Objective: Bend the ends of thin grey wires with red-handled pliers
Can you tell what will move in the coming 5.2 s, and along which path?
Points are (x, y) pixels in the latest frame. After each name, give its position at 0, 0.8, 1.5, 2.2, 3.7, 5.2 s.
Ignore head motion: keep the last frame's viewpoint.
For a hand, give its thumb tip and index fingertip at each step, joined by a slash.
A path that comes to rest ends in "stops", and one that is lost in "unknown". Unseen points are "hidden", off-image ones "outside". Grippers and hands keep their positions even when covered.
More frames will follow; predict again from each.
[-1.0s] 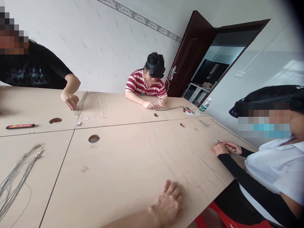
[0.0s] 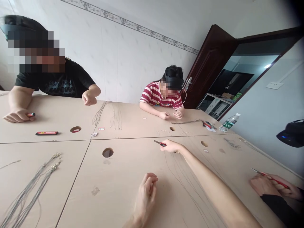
red-handled pliers: (162, 144) (155, 130) (161, 125) hidden (156, 140) (59, 161)
left hand: (153, 184)/(158, 185) (156, 191)/(161, 187) (150, 183)/(157, 177) (52, 174)/(45, 177) (49, 166)/(51, 169) (47, 174)/(50, 168)
right hand: (158, 149)/(158, 148) (153, 133)/(154, 132) (158, 128)/(159, 127) unknown

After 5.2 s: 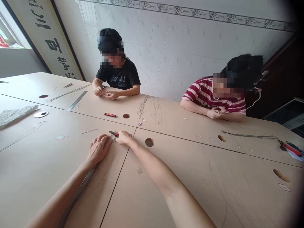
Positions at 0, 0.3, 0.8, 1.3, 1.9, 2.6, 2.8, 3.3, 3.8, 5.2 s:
red-handled pliers: (116, 135) (118, 132) (115, 137) (117, 136) (129, 129) (183, 100) (207, 92) (280, 74) (222, 118) (206, 138)
left hand: (110, 141)/(111, 138) (110, 142)/(110, 138) (108, 140)/(108, 136) (111, 142)/(112, 139) (114, 142)/(117, 141) (114, 142)/(118, 140) (114, 142)/(118, 141) (113, 142)/(117, 140) (112, 141)/(117, 137) (189, 132)/(189, 138)
right hand: (114, 140)/(117, 137) (115, 137)/(118, 134) (114, 142)/(116, 138) (115, 142)/(118, 139) (129, 134)/(130, 130) (181, 103)/(183, 105) (203, 97)/(207, 100) (263, 83)/(274, 87) (224, 122)/(239, 127) (194, 136)/(191, 144)

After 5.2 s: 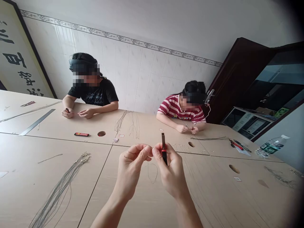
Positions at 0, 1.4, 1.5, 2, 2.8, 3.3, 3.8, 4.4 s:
red-handled pliers: (164, 149) (171, 153) (171, 154) (172, 153) (173, 154) (174, 154) stops
left hand: (150, 146)/(152, 151) (159, 153)/(160, 158) (159, 153)/(160, 159) (159, 154)/(161, 160) (160, 155)/(162, 160) (160, 155)/(164, 160) (161, 156)/(164, 162) (161, 156)/(164, 163)
right hand: (154, 149)/(154, 157) (161, 151)/(162, 162) (161, 151)/(162, 162) (162, 151)/(163, 162) (163, 152)/(163, 161) (164, 152)/(164, 162) stops

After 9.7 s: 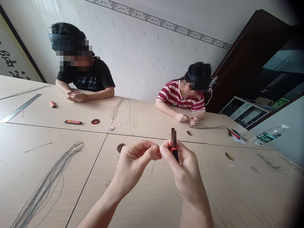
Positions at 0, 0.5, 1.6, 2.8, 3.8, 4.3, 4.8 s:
red-handled pliers: (174, 148) (173, 146) (161, 140) (159, 140) (161, 140) stops
thin grey wire: (151, 176) (150, 180) (144, 186) (143, 175) (142, 175) (142, 176) (141, 178)
left hand: (159, 146)/(160, 155) (160, 149)/(162, 152) (150, 144)/(151, 146) (127, 130)/(127, 131) (135, 133)/(136, 136) (137, 136)/(135, 142) (142, 140)/(140, 147)
right hand: (162, 146)/(163, 157) (161, 145)/(162, 155) (151, 140)/(153, 149) (150, 140)/(152, 149) (152, 140)/(153, 147) (152, 144)/(152, 144) (153, 142)/(152, 144)

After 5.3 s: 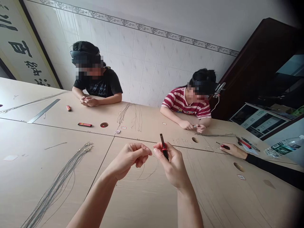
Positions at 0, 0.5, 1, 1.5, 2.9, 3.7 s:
right hand: (155, 148)/(155, 151) (155, 149)/(155, 155) (154, 149)/(154, 155) (154, 149)/(157, 157) (155, 152)/(157, 159) (154, 153)/(156, 160)

